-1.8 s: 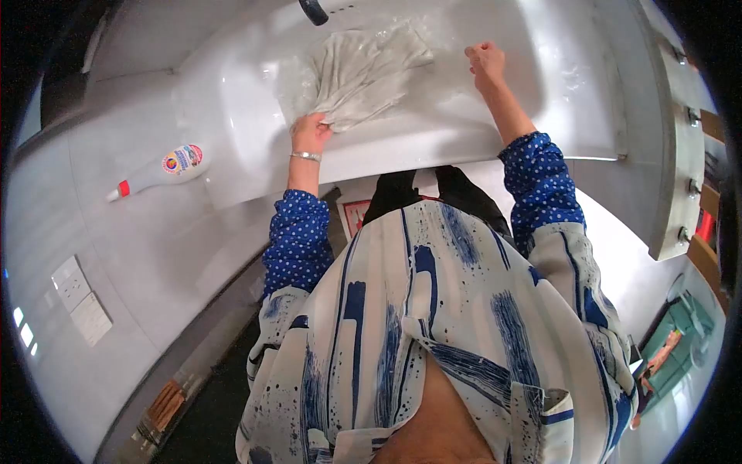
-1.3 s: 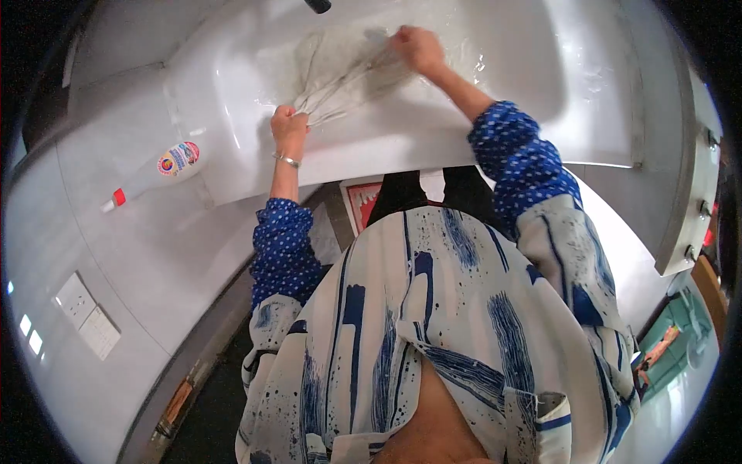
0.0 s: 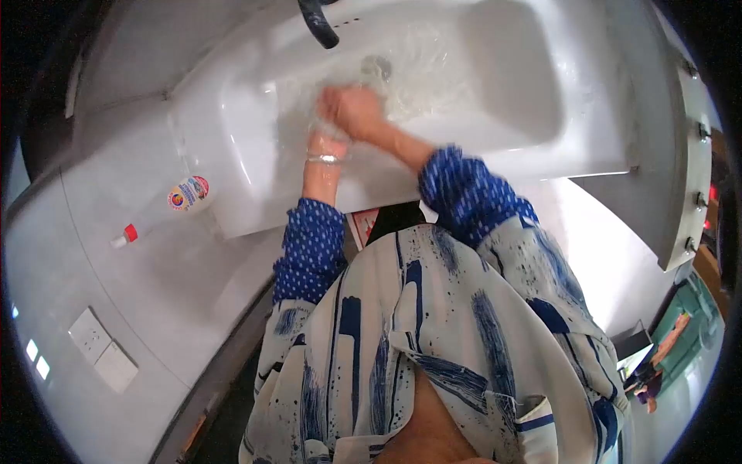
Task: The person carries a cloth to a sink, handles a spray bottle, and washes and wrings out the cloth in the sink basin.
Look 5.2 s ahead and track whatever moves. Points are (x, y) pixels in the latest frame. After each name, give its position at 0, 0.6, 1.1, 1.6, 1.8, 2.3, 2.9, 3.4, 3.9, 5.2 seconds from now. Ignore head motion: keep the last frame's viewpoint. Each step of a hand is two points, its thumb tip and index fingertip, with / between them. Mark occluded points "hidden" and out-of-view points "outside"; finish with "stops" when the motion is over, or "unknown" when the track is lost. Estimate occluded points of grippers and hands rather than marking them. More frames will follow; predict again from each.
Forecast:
off-white cloth: (339, 102) (348, 106) (337, 108) (337, 110) (326, 114) (370, 80) (347, 117) (359, 88) (362, 106) (391, 91)
left hand: (324, 104)/(335, 94) (315, 114)/(326, 97) (324, 104)/(331, 91) (293, 135)/(308, 125) (312, 113)/(325, 95) (286, 104)/(311, 104) (328, 98)/(339, 88) (323, 105)/(334, 93) (339, 117)/(358, 111) (333, 103)/(339, 103)
right hand: (324, 107)/(331, 106) (307, 125)/(316, 124) (325, 78)/(335, 84) (292, 136)/(303, 136) (320, 83)/(330, 93) (406, 37)/(417, 39) (324, 87)/(335, 87) (320, 109)/(332, 109) (359, 76)/(374, 73) (375, 53)/(376, 33)

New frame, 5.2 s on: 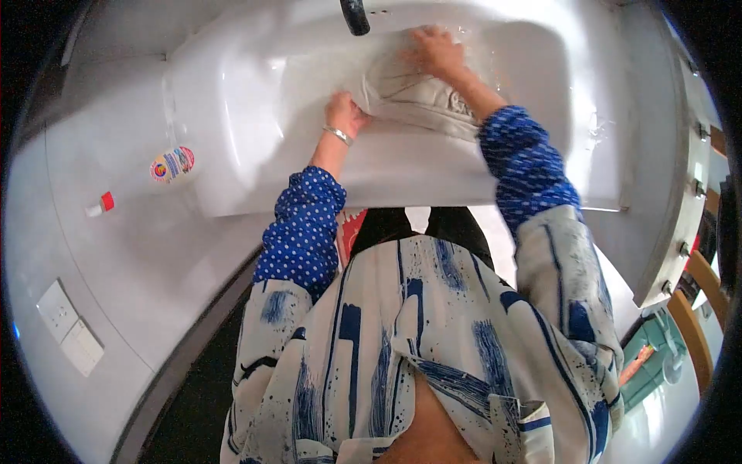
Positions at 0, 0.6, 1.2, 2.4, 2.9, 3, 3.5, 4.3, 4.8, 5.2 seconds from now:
off-white cloth: (415, 95) (422, 94) (432, 87) (404, 92) (395, 91) (380, 108) (392, 95) (415, 109) (387, 84) (363, 111)
left hand: (351, 94)/(357, 96) (376, 89)/(379, 80) (365, 77)/(376, 71) (341, 98)/(356, 86) (324, 111)/(342, 103) (346, 106)/(351, 102) (325, 111)/(320, 108) (356, 63)/(375, 74) (349, 73)/(363, 71) (341, 80)/(357, 74)
right hand: (409, 54)/(415, 33) (346, 91)/(352, 84) (375, 56)/(383, 47) (346, 83)/(352, 72) (324, 93)/(328, 80) (353, 64)/(365, 54) (458, 62)/(466, 68) (350, 101)/(354, 93) (340, 80)/(350, 86) (370, 53)/(373, 42)

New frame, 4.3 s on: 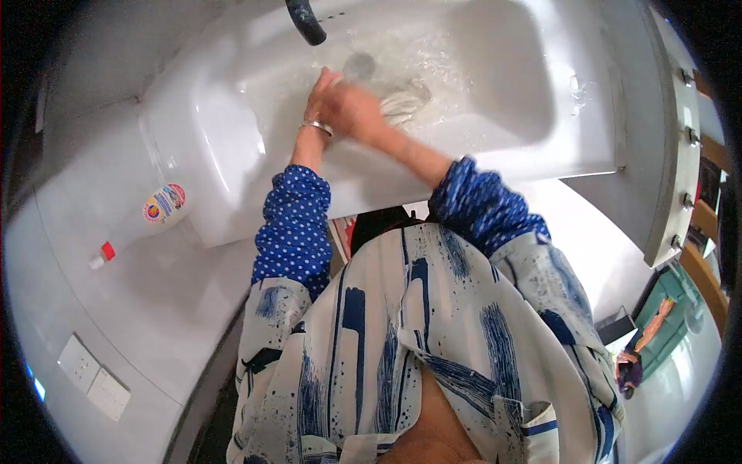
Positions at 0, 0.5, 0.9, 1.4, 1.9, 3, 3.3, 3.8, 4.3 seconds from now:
off-white cloth: (392, 104) (358, 85) (340, 117) (369, 114) (348, 122) (365, 91) (371, 115) (373, 99) (360, 114)
left hand: (325, 69)/(346, 76) (319, 81)/(333, 76) (312, 90)/(327, 80) (308, 93)/(328, 83) (316, 98)/(331, 87) (328, 81)/(331, 77) (346, 76)/(355, 76) (307, 81)/(329, 82) (336, 81)/(349, 74)
right hand: (325, 109)/(328, 100) (310, 91)/(322, 94) (335, 58)/(336, 45) (310, 109)/(307, 94) (334, 75)/(337, 61) (375, 57)/(385, 53) (343, 68)/(354, 74) (315, 89)/(322, 90) (344, 66)/(350, 73)

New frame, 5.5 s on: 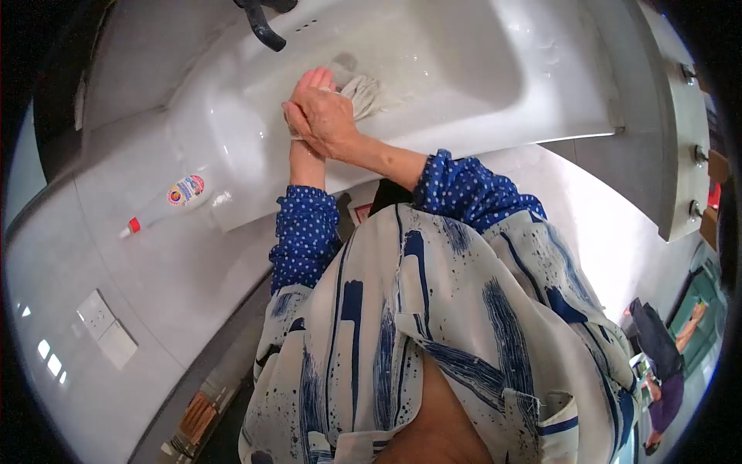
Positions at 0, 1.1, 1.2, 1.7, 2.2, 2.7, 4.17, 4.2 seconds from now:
off-white cloth: (357, 97) (287, 127) (269, 125) (306, 87) (385, 96) (372, 89) (354, 80) (334, 106)
left hand: (315, 81)/(323, 67) (245, 95)/(264, 83) (213, 94)/(235, 78) (226, 106)/(246, 91) (321, 97)/(328, 95) (315, 102)/(325, 87) (307, 96)/(314, 81) (308, 96)/(314, 81)
right hand: (305, 86)/(317, 85) (301, 124)/(303, 122) (302, 118)/(305, 118) (334, 8)/(343, 14) (331, 92)/(331, 84) (307, 90)/(318, 92) (294, 77)/(308, 83) (296, 72)/(310, 78)

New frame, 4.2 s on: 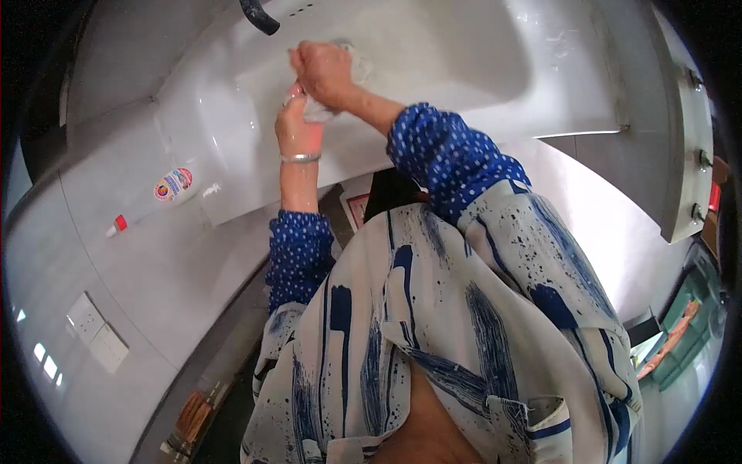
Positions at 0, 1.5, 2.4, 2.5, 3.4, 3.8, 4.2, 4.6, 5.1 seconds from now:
off-white cloth: (325, 102) (319, 124) (342, 76) (359, 72) (388, 81) (373, 85) (373, 78) (327, 94) (328, 87)
left hand: (297, 91)/(304, 75) (297, 117)/(303, 99) (278, 90)/(289, 87) (298, 90)/(300, 91) (331, 59)/(345, 55) (308, 70)/(326, 60) (311, 75)/(328, 62) (304, 72)/(315, 63) (274, 96)/(288, 83)
right hand: (286, 66)/(300, 72) (285, 67)/(302, 71) (379, 16)/(389, 16) (384, 25)/(394, 18) (326, 50)/(336, 56) (301, 75)/(312, 80) (303, 73)/(311, 77) (300, 60)/(311, 67) (265, 98)/(278, 102)

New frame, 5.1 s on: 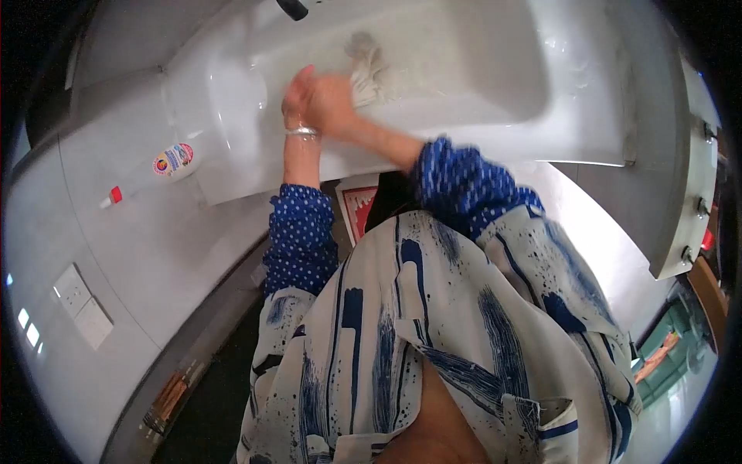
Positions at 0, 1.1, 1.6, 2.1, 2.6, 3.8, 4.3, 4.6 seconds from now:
off-white cloth: (362, 79) (378, 81) (392, 85) (362, 84) (369, 106) (369, 75) (376, 74) (380, 78)
left hand: (304, 80)/(319, 70) (346, 62)/(347, 70) (339, 63)/(352, 58) (336, 63)/(347, 57) (341, 98)/(342, 88) (325, 62)/(331, 68) (333, 58)/(350, 53) (335, 59)/(343, 55)
right hand: (299, 79)/(310, 86) (389, 44)/(398, 39) (326, 69)/(337, 72) (337, 52)/(346, 62) (348, 57)/(359, 63) (399, 39)/(410, 39) (326, 66)/(334, 69) (328, 57)/(335, 63)

